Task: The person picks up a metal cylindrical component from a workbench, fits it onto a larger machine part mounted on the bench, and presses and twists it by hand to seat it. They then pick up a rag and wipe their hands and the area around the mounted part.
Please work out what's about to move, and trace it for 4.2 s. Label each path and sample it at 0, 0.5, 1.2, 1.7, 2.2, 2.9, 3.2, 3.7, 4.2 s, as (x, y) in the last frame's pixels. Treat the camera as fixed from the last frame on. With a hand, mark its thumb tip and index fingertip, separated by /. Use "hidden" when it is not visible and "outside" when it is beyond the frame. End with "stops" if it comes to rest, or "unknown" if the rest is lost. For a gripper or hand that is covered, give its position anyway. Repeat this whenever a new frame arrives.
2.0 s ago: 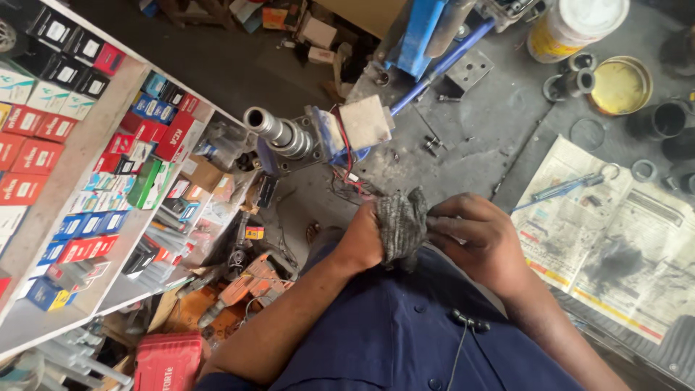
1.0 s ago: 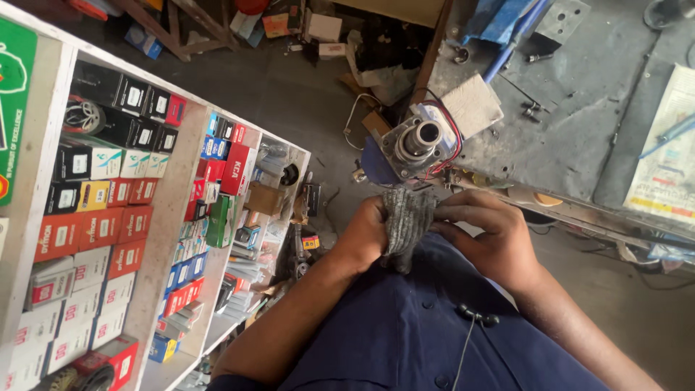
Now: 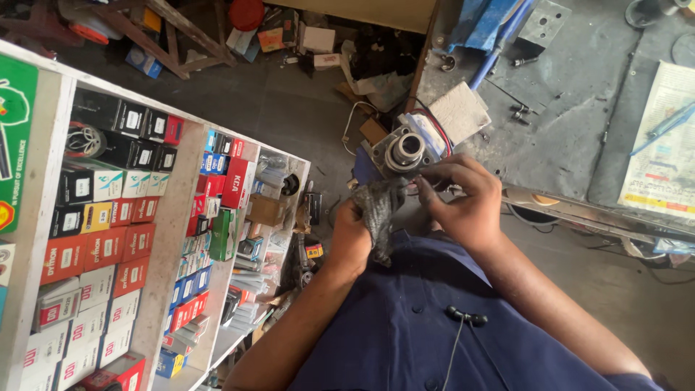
grey knitted rag: (379, 214) (371, 211) (372, 210) (382, 219) (405, 229) (454, 202) (433, 179) (437, 206) (458, 206)
left hand: (386, 207)/(391, 203) (374, 204)/(377, 199) (372, 201)/(377, 197) (395, 225)/(399, 216) (413, 232)/(422, 222) (432, 181)/(468, 179) (423, 189)/(436, 167) (433, 206)/(432, 191) (435, 208)/(435, 195)
right hand: (421, 184)/(424, 174) (417, 174)/(426, 169) (429, 170)/(444, 157) (423, 174)/(442, 160) (444, 179)/(459, 172) (486, 206)/(541, 129) (582, 145)/(599, 115) (633, 53)/(633, 47) (644, 47)/(642, 46)

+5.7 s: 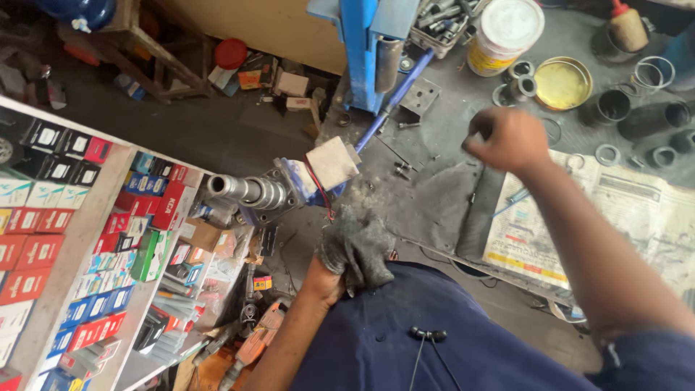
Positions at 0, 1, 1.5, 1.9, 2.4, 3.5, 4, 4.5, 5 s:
grey knitted rag: (356, 250) (350, 245) (358, 248) (357, 250) (352, 252) (347, 261) (354, 266) (337, 257) (297, 259)
small metal cylindrical pin: (476, 138) (370, 235) (374, 232) (376, 245) hidden hidden hidden hidden hidden
left hand: (346, 236)/(358, 223) (358, 233)/(361, 225) (372, 242)/(373, 234) (372, 245)/(371, 237) (366, 244)/(366, 232) (363, 266)/(362, 250) (359, 261)/(361, 251) (344, 264)/(343, 247) (306, 265)/(305, 253)
right hand: (466, 146)/(469, 135) (373, 245)/(367, 226) (378, 239)/(372, 227) (376, 251)/(374, 236) (373, 253)/(368, 240) (376, 264)/(364, 252) (365, 273)/(359, 245) (356, 271)/(346, 253) (314, 266)/(301, 253)

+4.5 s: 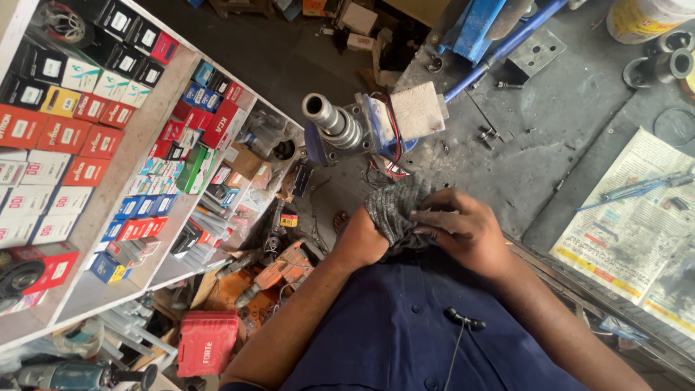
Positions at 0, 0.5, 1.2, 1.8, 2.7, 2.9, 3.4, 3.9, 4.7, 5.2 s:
grey knitted rag: (397, 213) (355, 206) (309, 196) (302, 202) (300, 197) (302, 198) (306, 199) (312, 198) (327, 195) (389, 202)
left hand: (404, 222)/(407, 205) (363, 214)/(365, 202) (302, 203)/(311, 198) (296, 206)/(305, 206) (296, 202)/(306, 201) (297, 203)/(307, 202) (300, 205)/(308, 204) (305, 205)/(317, 199) (328, 214)/(339, 204) (394, 222)/(401, 218)
right hand: (421, 233)/(416, 212) (377, 218)/(369, 201) (318, 207)/(320, 194) (336, 154)/(344, 150) (344, 148)/(357, 157) (345, 149)/(358, 159) (344, 150)/(354, 155) (342, 151)/(353, 153) (341, 217)/(357, 222) (400, 236)/(419, 227)

